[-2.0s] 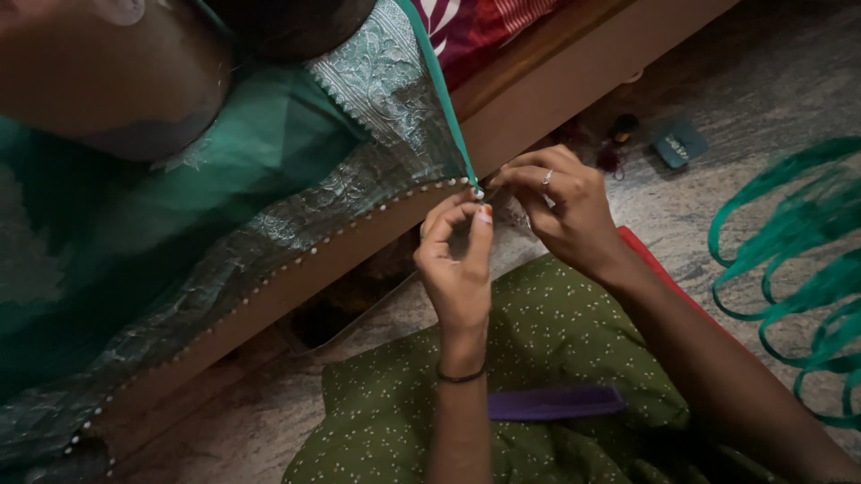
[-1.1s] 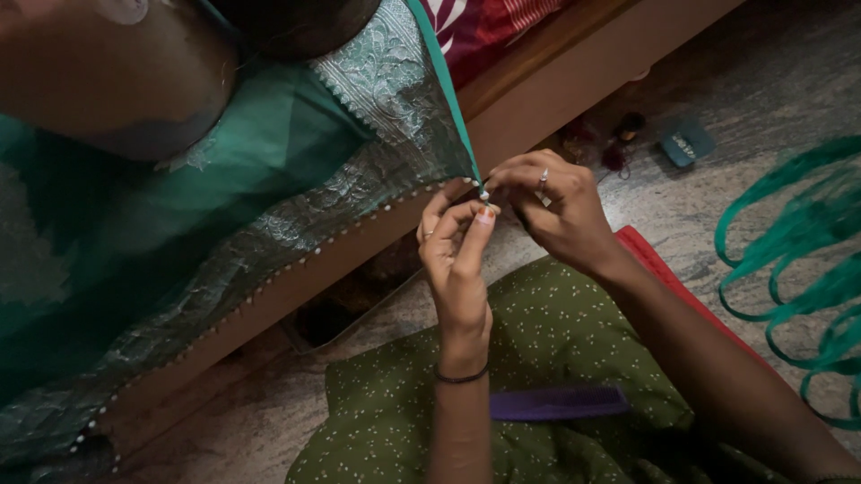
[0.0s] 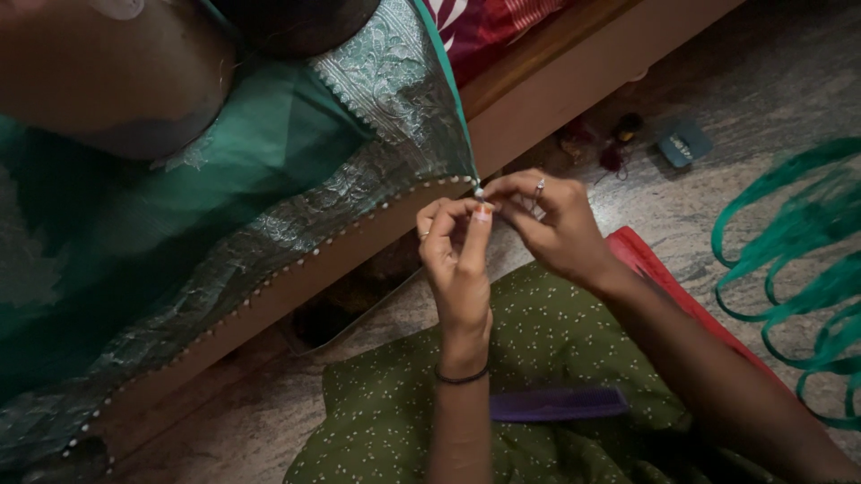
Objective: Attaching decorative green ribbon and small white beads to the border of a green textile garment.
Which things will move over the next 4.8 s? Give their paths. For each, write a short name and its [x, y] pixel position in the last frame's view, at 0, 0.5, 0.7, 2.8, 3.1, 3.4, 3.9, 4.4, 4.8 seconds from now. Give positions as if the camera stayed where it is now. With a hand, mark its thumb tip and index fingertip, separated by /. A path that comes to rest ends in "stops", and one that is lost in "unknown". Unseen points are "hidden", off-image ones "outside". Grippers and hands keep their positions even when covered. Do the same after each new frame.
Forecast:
green thread tassel: [507, 215] [511, 210] [513, 207] [485, 93] [485, 90] [503, 103] [538, 281] [492, 236] [489, 221]
left hand: [484, 212]/[488, 214] [492, 207]/[481, 183] [514, 200]/[512, 170] [490, 197]/[514, 194] [490, 200]/[514, 194] [497, 199]/[490, 166] [485, 200]/[468, 212] [476, 215]/[468, 237] [478, 219]/[462, 203]
right hand: [501, 205]/[488, 192] [511, 200]/[499, 185] [523, 186]/[517, 174] unknown

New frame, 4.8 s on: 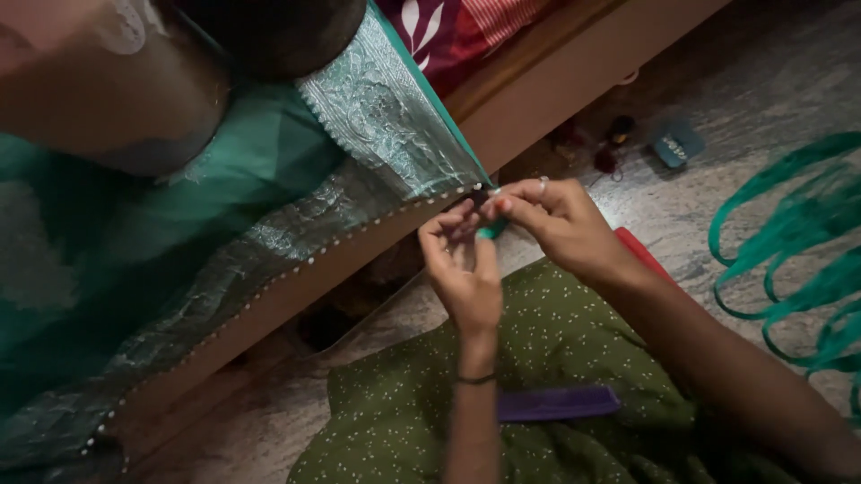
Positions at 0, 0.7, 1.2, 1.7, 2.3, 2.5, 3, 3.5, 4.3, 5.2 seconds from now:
green thread tassel: [492, 230] [508, 230] [515, 234] [518, 239] [502, 241] [502, 246] [506, 239] [501, 236] [494, 229] [497, 239]
purple comb: [553, 403] [553, 403] [553, 403] [553, 403] [553, 403] [553, 403] [553, 403] [553, 403] [540, 405] [592, 205]
left hand: [482, 229]/[466, 213] [493, 213]/[490, 209] [494, 220]/[492, 218] [478, 201]/[505, 196] [486, 224]/[507, 215] [489, 224]/[506, 219] [477, 228]/[478, 207] [487, 206]/[503, 199] [482, 210]/[500, 200] [482, 220]/[497, 211]
right hand: [499, 208]/[484, 213] [513, 223]/[495, 227] [512, 223]/[495, 230] [540, 234]/[521, 258] [522, 287]/[509, 288] [524, 248]/[508, 234] [496, 217]/[483, 221] [499, 222]/[483, 223] [544, 411]/[524, 393] [606, 200]/[571, 202]

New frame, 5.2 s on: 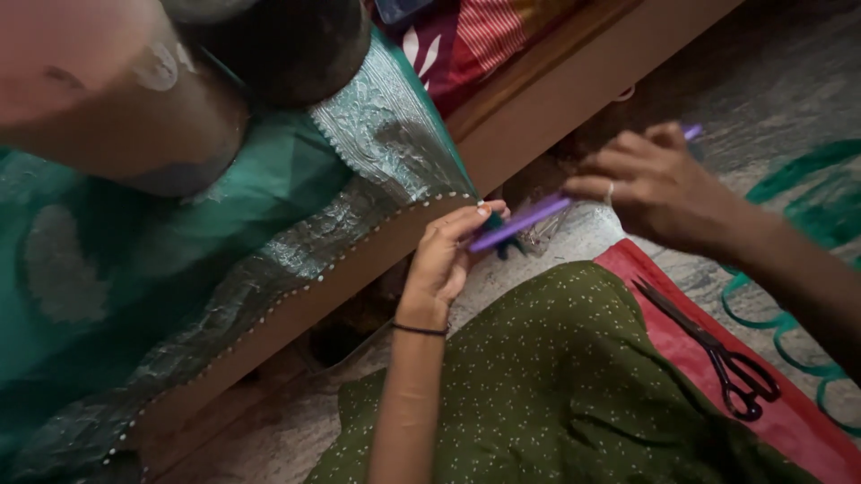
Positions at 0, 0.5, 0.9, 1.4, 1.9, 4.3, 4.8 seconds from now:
green thread tassel: [498, 233] [490, 235] [495, 233] [500, 251] [496, 245] [466, 240] [467, 249]
purple comb: [581, 191] [582, 233] [597, 213] [619, 244] [570, 360] stops
left hand: [481, 214]/[497, 206] [470, 210]/[486, 204] [483, 213]/[487, 205] [486, 217]/[501, 210] [497, 237]/[509, 239] [463, 228]/[474, 226] [459, 226]/[470, 225]
right hand: [601, 190]/[568, 194] [611, 220]/[588, 216] [590, 208]/[562, 203] [609, 238]/[578, 236] [578, 289]/[562, 269] unknown

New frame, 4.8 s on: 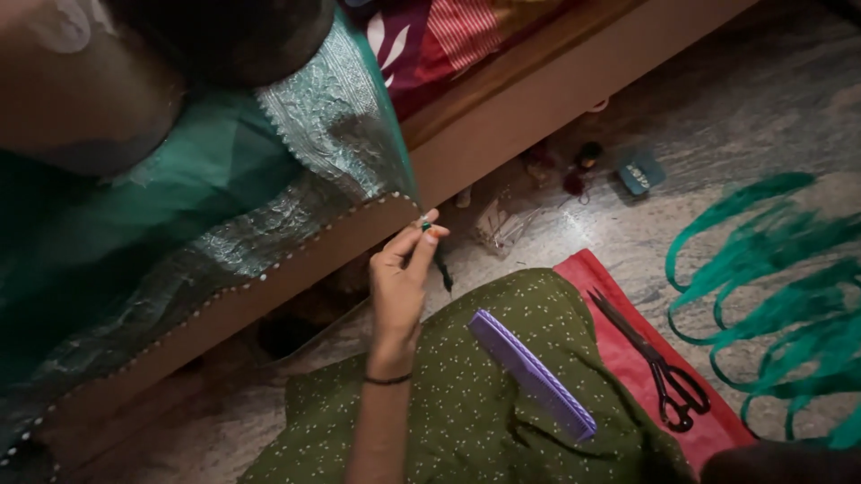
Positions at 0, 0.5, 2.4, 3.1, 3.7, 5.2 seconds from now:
green thread tassel: [439, 258] [442, 250] [432, 262] [425, 249] hidden [399, 223]
left hand: [433, 234]/[444, 233] [431, 234]/[442, 233] [429, 238]/[439, 235] [424, 227]/[435, 228] [411, 224]/[417, 223] [406, 230]/[415, 225]

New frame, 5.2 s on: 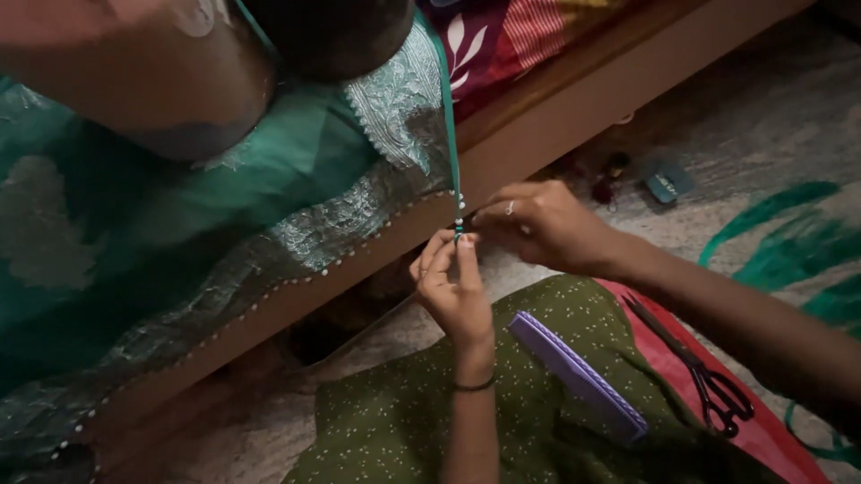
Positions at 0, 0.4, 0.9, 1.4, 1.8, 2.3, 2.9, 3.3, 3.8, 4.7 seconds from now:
green thread tassel: [460, 234] [473, 251] [475, 255] [477, 258] [474, 247] [489, 266] [475, 239] [487, 265] stops
thin silver thread: hidden hidden hidden hidden [455, 262] [473, 254] [478, 245] [482, 239] hidden hidden
left hand: [467, 241]/[475, 236] [473, 242]/[476, 239] [466, 246]/[458, 236] [471, 246]/[469, 241] [473, 248]/[482, 249] [484, 246]/[485, 249] [489, 257]/[483, 230] [470, 244]/[469, 239] [474, 252]/[465, 244] [465, 244]/[470, 246]
right hand: [483, 233]/[476, 220] [516, 238]/[493, 230] [444, 240]/[446, 223] [506, 251]/[489, 240] [519, 243]/[501, 230] [496, 232]/[493, 228] [487, 229]/[480, 226] [493, 250]/[495, 248] [488, 249]/[476, 236] [492, 251]/[488, 253]

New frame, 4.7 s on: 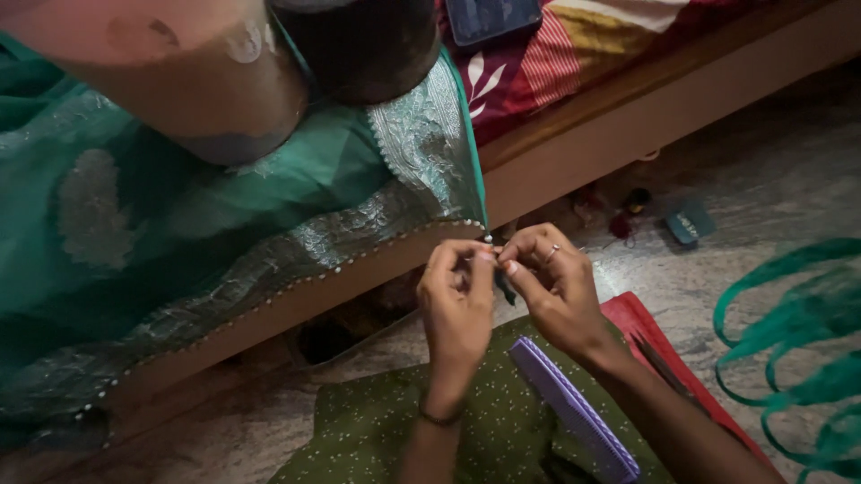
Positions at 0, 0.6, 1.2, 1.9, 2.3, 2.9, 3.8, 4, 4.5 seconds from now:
green thread tassel: [503, 280] [493, 284] [493, 271] [509, 263] [514, 272] [498, 251] [477, 247] [481, 250] [504, 209]
black scissors: [669, 374] [669, 374] [669, 374] [669, 374] [669, 374] [669, 374] [687, 386] [691, 402] [689, 404]
thin silver thread: hidden hidden [490, 242] [494, 237] [497, 235] [501, 234] [466, 236] [474, 238] [499, 195]
left hand: [485, 252]/[489, 254] [477, 248]/[472, 244] [476, 242]/[479, 240] [471, 240]/[493, 248] [499, 222]/[497, 251] [447, 226]/[472, 213] [458, 244]/[454, 249] [461, 242]/[456, 250] [486, 241]/[452, 233]
right hand: [510, 262]/[507, 263] [499, 243]/[497, 232] [501, 248]/[499, 236] [520, 218]/[517, 210] [516, 224]/[513, 219] [524, 239]/[525, 237] [693, 438]/[700, 437] [695, 442]/[701, 442] [704, 456]/[707, 431]

